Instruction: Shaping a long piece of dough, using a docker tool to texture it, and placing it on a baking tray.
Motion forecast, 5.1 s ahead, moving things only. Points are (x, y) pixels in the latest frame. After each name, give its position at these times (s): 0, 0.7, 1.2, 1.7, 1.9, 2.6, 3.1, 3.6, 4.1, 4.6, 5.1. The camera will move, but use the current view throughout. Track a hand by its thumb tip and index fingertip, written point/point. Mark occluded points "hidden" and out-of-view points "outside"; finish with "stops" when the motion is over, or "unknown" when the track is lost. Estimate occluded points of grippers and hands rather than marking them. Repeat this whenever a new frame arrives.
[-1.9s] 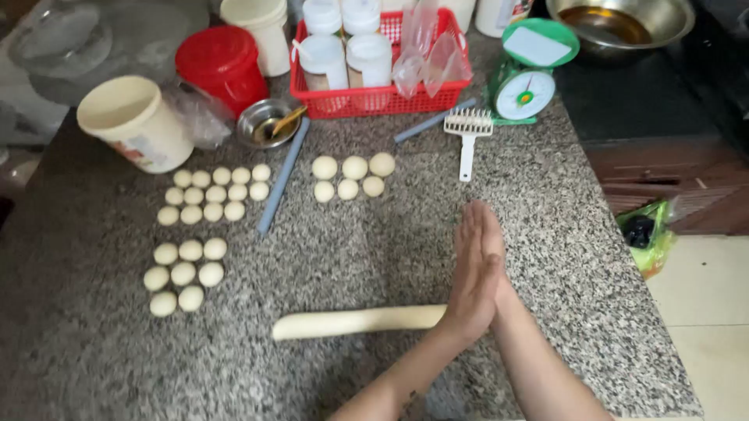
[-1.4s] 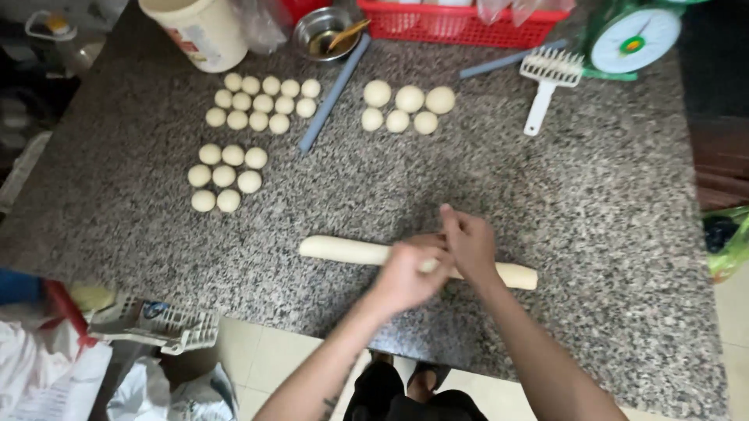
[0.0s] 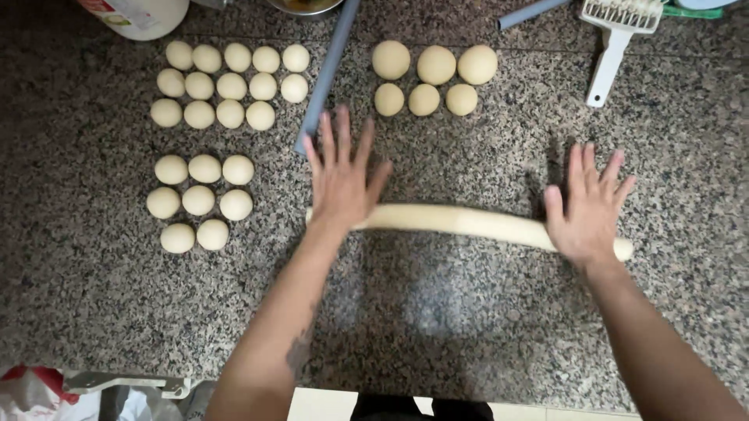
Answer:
long dough log: (468, 222) (453, 250) (459, 286) (474, 279) (471, 267) (502, 283) (503, 295) (531, 229) (516, 243) (505, 276) (488, 280)
left hand: (393, 161)/(367, 115) (380, 203)/(357, 160) (379, 303)/(362, 261) (380, 317)/(368, 273) (390, 243)/(371, 198) (565, 316)/(549, 267) (544, 334)/(545, 292) (588, 198)/(566, 156) (566, 210)/(546, 164) (538, 289)/(552, 252) (480, 317)/(478, 270)
right hand: (552, 185)/(583, 147) (375, 204)/(381, 167) (381, 299)/(374, 258) (384, 320)/(385, 278) (395, 243)/(393, 205) (556, 293)/(556, 255) (578, 353)/(584, 306) (612, 188)/(637, 145) (598, 187)/(640, 152) (573, 281)/(591, 237) (561, 313)/(579, 274)

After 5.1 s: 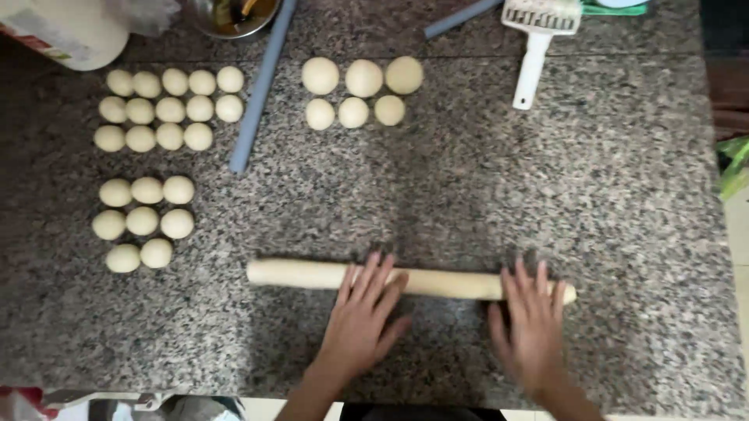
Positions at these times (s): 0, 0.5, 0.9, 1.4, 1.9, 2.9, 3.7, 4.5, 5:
long dough log: (412, 282) (394, 210) (387, 273) (395, 288) (408, 244) (420, 297) (418, 277) (380, 280) (366, 285)
left hand: (408, 319)/(404, 273) (299, 170)/(268, 133) (320, 285)/(297, 241) (308, 333)/(292, 283) (314, 246)/(309, 198) (477, 349)/(456, 303) (466, 291)/(474, 257) (315, 271)/(302, 225) (302, 322)/(280, 273)
right hand: (492, 310)/(505, 271) (422, 155)/(450, 116) (421, 267)/(429, 226) (444, 317)/(452, 278) (470, 232)/(480, 192) (511, 371)/(532, 323) (508, 281)/(521, 242) (368, 268)/(366, 230) (361, 316)/(364, 272)

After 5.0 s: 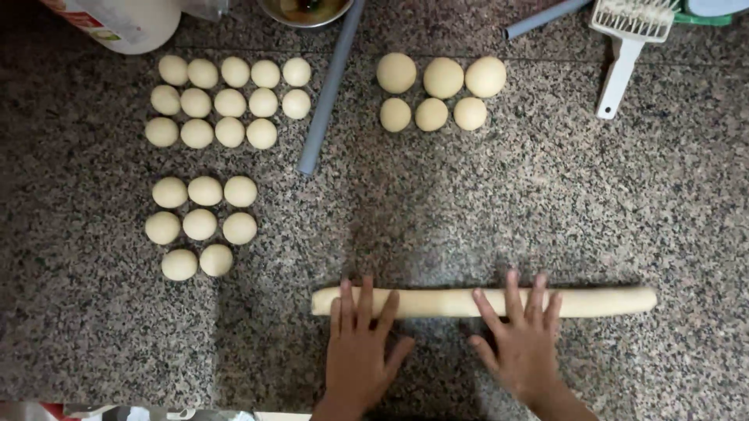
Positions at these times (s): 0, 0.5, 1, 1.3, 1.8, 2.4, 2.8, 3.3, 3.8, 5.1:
long dough log: (485, 303) (482, 285) (482, 250) (488, 304) (500, 259) (506, 245) (503, 306) (497, 295) (474, 231) (470, 226)
left hand: (415, 339)/(396, 289) (397, 278)/(391, 234) (387, 206)/(377, 164) (424, 349)/(419, 303) (522, 251)/(512, 209) (587, 201)/(568, 156) (557, 344)/(562, 304) (529, 325)/(518, 277) (397, 175)/(376, 128) (363, 169)/(335, 122)
right hand: (471, 334)/(476, 288) (493, 275)/(497, 235) (518, 205)/(538, 170) (528, 354)/(538, 313) (589, 245)/(601, 199) (609, 192)/(621, 152) (590, 344)/(604, 302) (600, 309)/(611, 271) (477, 178)/(509, 130) (518, 191)/(543, 148)

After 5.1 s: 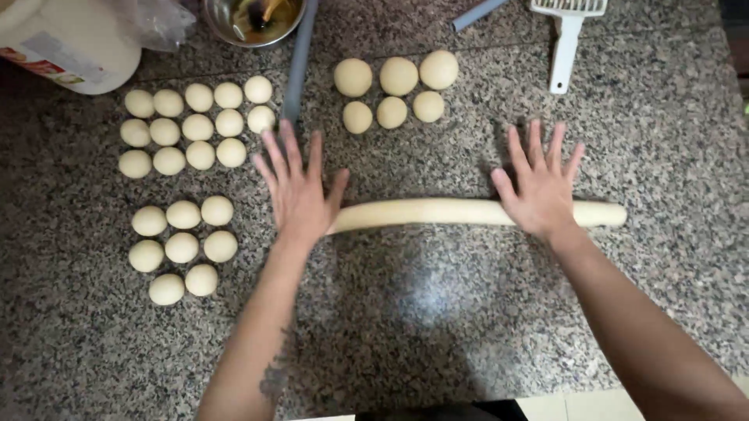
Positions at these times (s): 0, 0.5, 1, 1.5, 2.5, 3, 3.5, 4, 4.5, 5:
long dough log: (456, 210) (469, 276) (481, 265) (480, 224) (463, 286) (443, 222) (431, 220) (443, 271) (444, 272) (449, 229)
left hand: (347, 170)/(315, 129) (482, 341)/(466, 292) (495, 279)/(492, 243) (550, 171)/(521, 130) (501, 329)/(491, 287) (355, 185)/(336, 149) (337, 183)/(314, 143) (362, 278)/(354, 241) (354, 311)/(336, 270) (423, 197)/(403, 155)
right hand: (497, 171)/(516, 128) (529, 320)/(535, 275) (563, 274)/(561, 229) (589, 154)/(597, 117) (543, 311)/(543, 269) (438, 194)/(442, 149) (450, 179)/(458, 140) (472, 264)/(462, 229) (488, 278)/(492, 239) (497, 192)/(508, 147)

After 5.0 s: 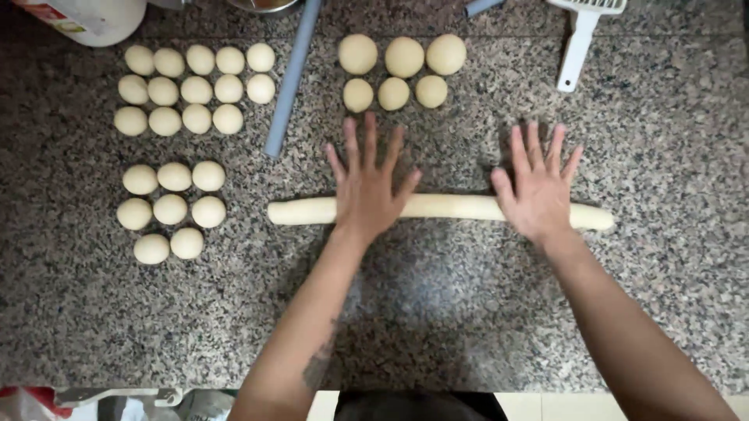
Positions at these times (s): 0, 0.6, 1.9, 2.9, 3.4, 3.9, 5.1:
long dough log: (441, 206) (445, 208) (428, 247) (399, 244) (392, 214) (388, 240) (428, 256)
left hand: (419, 171)/(402, 124) (481, 185)/(463, 138) (352, 234)/(341, 191) (309, 238)/(299, 199) (291, 158)/(264, 114) (307, 231)/(282, 190) (461, 277)/(461, 238)
right hand: (494, 172)/(511, 128) (531, 175)/(542, 134) (398, 232)/(407, 187) (427, 237)/(441, 201) (293, 165)/(307, 121) (311, 227)/(301, 188) (509, 286)/(511, 244)

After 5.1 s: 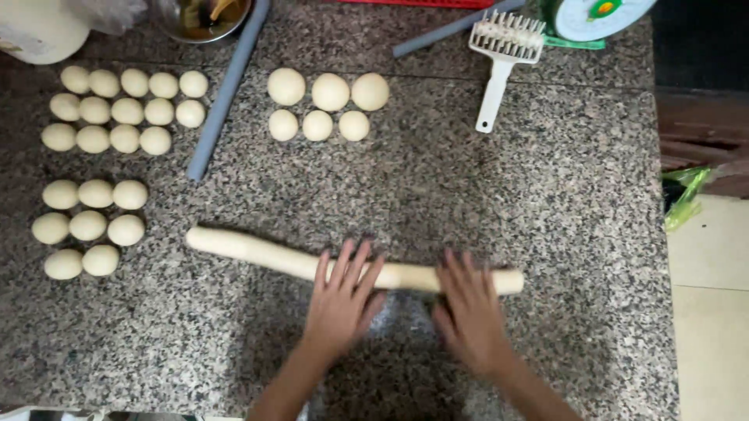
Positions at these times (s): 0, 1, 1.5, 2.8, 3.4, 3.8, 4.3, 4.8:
long dough log: (355, 272) (371, 242) (350, 277) (339, 291) (372, 275) (386, 273) (397, 278) (399, 276)
left hand: (385, 294)/(384, 255) (431, 213)/(411, 168) (320, 304)/(316, 264) (180, 307)/(206, 261) (248, 278)/(252, 248) (234, 271)/(230, 241) (382, 275)/(382, 240) (325, 297)/(313, 244)
right hand: (435, 304)/(437, 262) (471, 211)/(487, 172) (441, 308)/(456, 266) (482, 317)/(473, 293) (484, 311)/(491, 284) (510, 308)/(524, 282) (539, 306)/(546, 279) (531, 292)/(550, 249)

